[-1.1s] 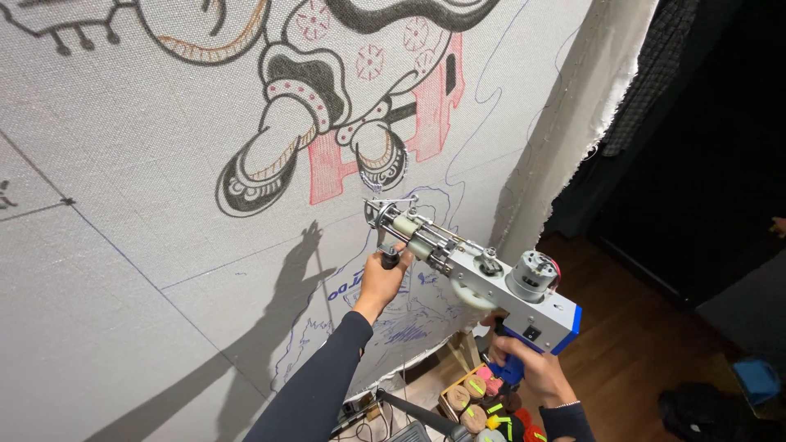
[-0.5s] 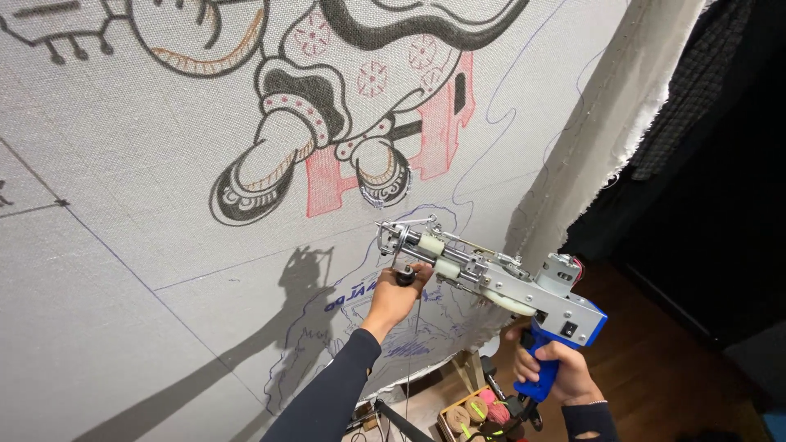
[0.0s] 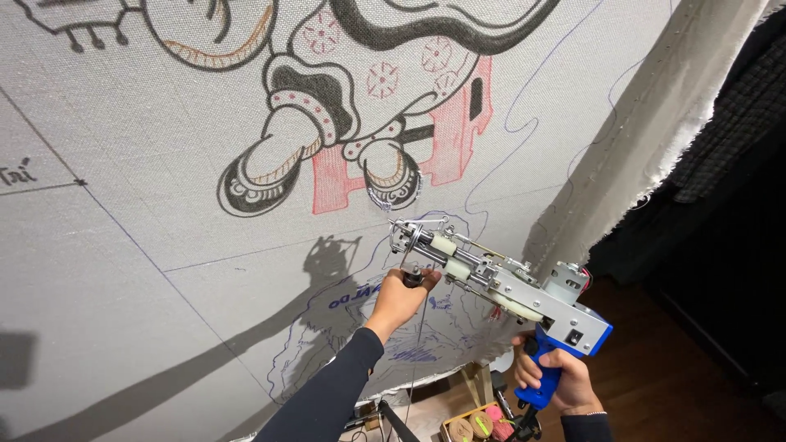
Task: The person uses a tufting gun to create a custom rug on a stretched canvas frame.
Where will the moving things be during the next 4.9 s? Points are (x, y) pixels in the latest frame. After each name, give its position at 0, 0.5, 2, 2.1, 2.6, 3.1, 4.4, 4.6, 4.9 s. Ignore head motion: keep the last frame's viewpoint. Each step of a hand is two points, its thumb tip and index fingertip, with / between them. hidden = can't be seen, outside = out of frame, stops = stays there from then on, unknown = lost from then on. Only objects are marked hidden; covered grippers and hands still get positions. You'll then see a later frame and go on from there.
silver and blue tufting gun: (513, 292) (494, 303) (483, 297) (475, 295) (430, 289) (451, 294) (467, 317) (469, 316) (466, 310)
left hand: (439, 275)/(428, 281) (418, 281)/(404, 279) (407, 276)/(396, 276) (399, 271)/(387, 276) (361, 255)/(350, 248) (359, 251)/(350, 246) (383, 281)/(369, 289) (383, 280)/(366, 288) (382, 275)/(365, 280)
right hand: (547, 360)/(515, 342) (507, 365)/(489, 344) (493, 360)/(477, 338) (484, 359)/(474, 337) (445, 361)/(449, 349) (449, 355)/(443, 342) (477, 398)/(472, 365) (480, 396)/(474, 365) (477, 391)/(473, 359)

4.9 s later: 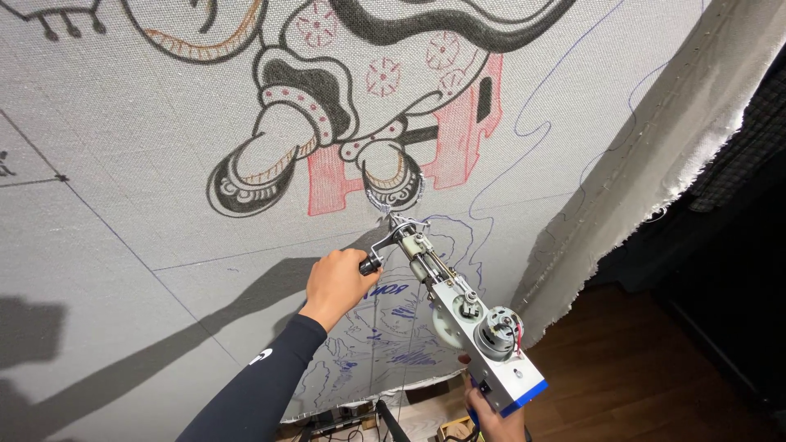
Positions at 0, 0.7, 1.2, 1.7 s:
silver and blue tufting gun: (464, 309) (445, 285) stops
left hand: (381, 269)/(365, 273) (362, 245)/(352, 234) (363, 240)/(355, 231) (365, 238)/(355, 232)
right hand: (470, 391)/(469, 359) (447, 353)/(444, 340) stops

